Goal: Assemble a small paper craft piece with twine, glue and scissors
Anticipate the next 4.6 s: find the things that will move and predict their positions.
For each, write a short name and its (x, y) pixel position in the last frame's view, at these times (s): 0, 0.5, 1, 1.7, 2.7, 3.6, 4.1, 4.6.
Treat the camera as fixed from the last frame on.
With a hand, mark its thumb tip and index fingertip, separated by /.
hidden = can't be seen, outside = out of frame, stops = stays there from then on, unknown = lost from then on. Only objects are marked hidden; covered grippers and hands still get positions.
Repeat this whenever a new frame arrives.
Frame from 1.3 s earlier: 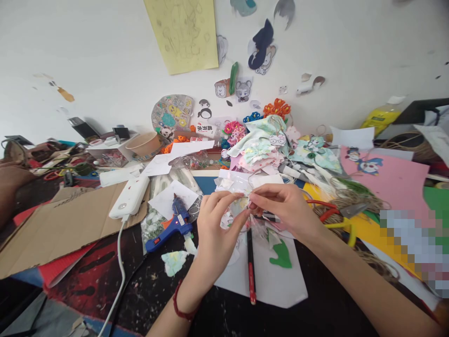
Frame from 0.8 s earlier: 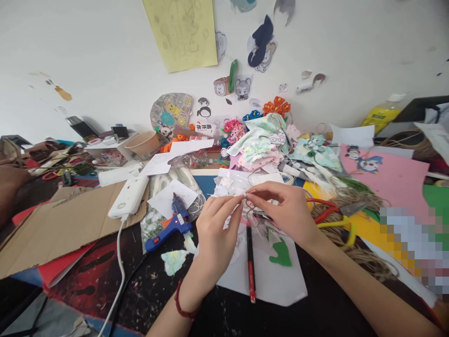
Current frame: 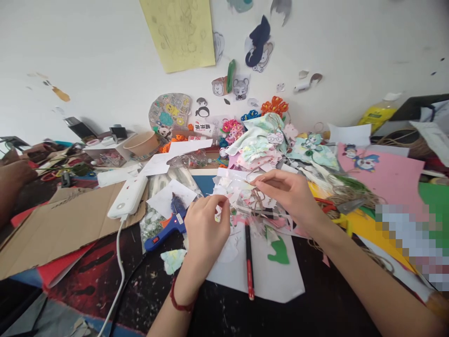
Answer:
scissors with red and yellow handles: (330, 213) (330, 213) (330, 213) (330, 213) (292, 190) (247, 180) stops
small paper cutout with twine loop: (248, 187) (264, 176) (303, 155) (328, 149) (342, 141) (301, 150) (294, 159) (290, 160)
left hand: (225, 201)/(227, 203) (183, 196)/(183, 206) (108, 210)/(110, 214) (284, 202)/(283, 206) (299, 190)/(280, 200) (251, 198)/(242, 186) stops
right hand: (256, 183)/(257, 185) (269, 171)/(270, 171) (315, 148)/(321, 151) (337, 141)/(342, 143) (362, 143)/(367, 142) (310, 160)/(310, 158) (300, 166)/(301, 165) (298, 169)/(297, 167)

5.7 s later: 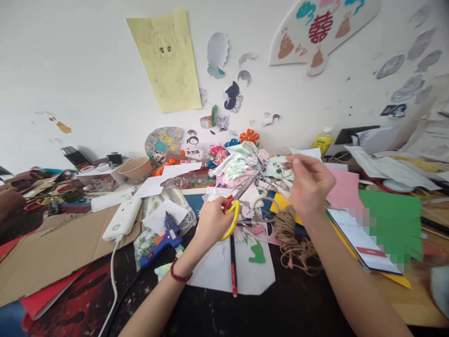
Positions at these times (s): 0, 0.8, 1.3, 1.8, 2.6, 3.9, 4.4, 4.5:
scissors with red and yellow handles: (235, 199) (316, 190) (298, 214) stops
small paper cutout with twine loop: (284, 163) (294, 173) (302, 182) (230, 186) (231, 199) (231, 205) stops
left hand: (239, 207)/(230, 212) (319, 199)/(305, 192) (283, 214)/(284, 221) (226, 191)/(226, 189) (230, 199)/(230, 202) (230, 205)/(229, 207) stops

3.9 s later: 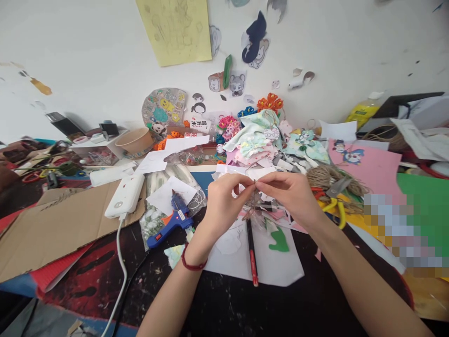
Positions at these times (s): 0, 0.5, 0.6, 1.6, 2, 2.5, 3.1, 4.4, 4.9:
small paper cutout with twine loop: (255, 186) (256, 186) (257, 187) (255, 192) (255, 194) (256, 195) (255, 193) (262, 194) (261, 192)
left hand: (253, 185)/(253, 188) (254, 184)/(256, 186) (254, 184)/(257, 186) (262, 189)/(255, 188) (260, 189)/(257, 190) (258, 190)/(256, 189) (251, 190)/(254, 198) (257, 195)/(259, 185) (257, 190)/(259, 194)
right hand: (257, 185)/(256, 184) (259, 182)/(258, 183) (259, 181)/(258, 183) (260, 184)/(258, 187) (260, 184)/(260, 187) (260, 184)/(260, 189) (260, 188)/(257, 191) (265, 195)/(264, 191) (266, 190)/(263, 185)

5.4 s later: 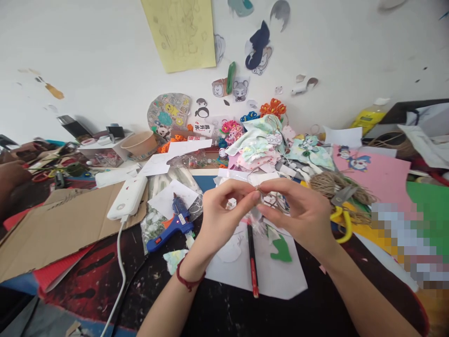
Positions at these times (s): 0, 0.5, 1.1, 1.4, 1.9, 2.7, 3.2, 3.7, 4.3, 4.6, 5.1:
small paper cutout with twine loop: (257, 201) (260, 196) (261, 201) (262, 203) (261, 198) (257, 207) (267, 214) (267, 210) (269, 206) (267, 206) (261, 210)
left hand: (259, 197)/(257, 196) (264, 198)/(258, 198) (260, 198)/(257, 199) (262, 200)/(258, 196) (258, 197)/(257, 198) (254, 199)/(261, 197) (264, 214)/(271, 210) (262, 207)/(270, 204) (261, 205)/(268, 203) (260, 200)/(263, 199) (253, 205)/(254, 202)
right hand: (261, 206)/(261, 190) (266, 199)/(264, 197) (267, 198)/(265, 198) (269, 197)/(267, 198) (270, 199)/(260, 196) (269, 199)/(263, 196) (270, 208)/(269, 208) (274, 202)/(272, 207) (279, 198)/(276, 203) (278, 200)/(273, 199) (270, 208)/(267, 210)

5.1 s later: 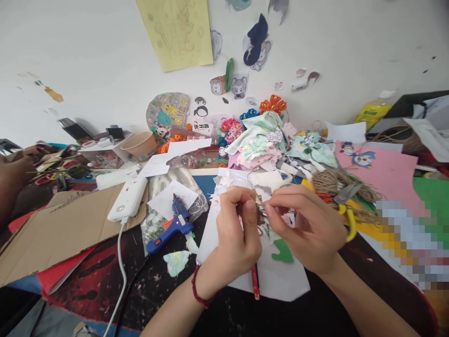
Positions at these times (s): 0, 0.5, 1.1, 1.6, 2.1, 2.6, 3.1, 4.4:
small paper cutout with twine loop: (260, 212) (262, 214) (259, 211) (260, 217) (260, 219) (255, 212) (253, 205) (239, 192)
left hand: (251, 206)/(253, 203) (251, 208)/(253, 213) (252, 199)/(253, 202) (254, 196)/(252, 202) (252, 196)/(251, 202) (247, 192)/(250, 192) (263, 201)/(251, 181) (244, 188)/(237, 169)
right hand: (269, 209)/(266, 212) (269, 211)/(271, 217) (263, 206)/(263, 202) (269, 204)/(270, 211) (270, 205)/(272, 209) (262, 210)/(255, 202) (266, 181)/(260, 179) (248, 145)/(221, 140)

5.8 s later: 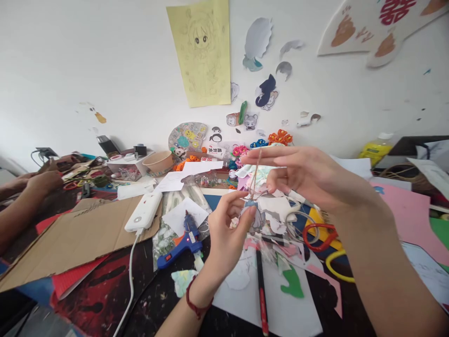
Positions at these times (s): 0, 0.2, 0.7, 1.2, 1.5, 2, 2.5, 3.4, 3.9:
small paper cutout with twine loop: (252, 214) (252, 215) (255, 213) (250, 201) (253, 202) (243, 204) (236, 202) (253, 220) (251, 222)
left hand: (252, 209)/(247, 196) (252, 209)/(245, 199) (257, 211)/(248, 201) (246, 210)/(247, 208) (259, 216)/(257, 213) (248, 209)/(238, 203) (241, 205)/(240, 203) (247, 208)/(251, 209) (243, 209)/(249, 211)
right hand: (269, 160)/(256, 165) (257, 171)/(242, 161) (259, 156)/(254, 158) (259, 162)/(252, 159) (262, 150)/(259, 163) (246, 162)/(246, 177) (240, 167)/(235, 172) (265, 214)/(262, 220) (264, 216)/(263, 224)

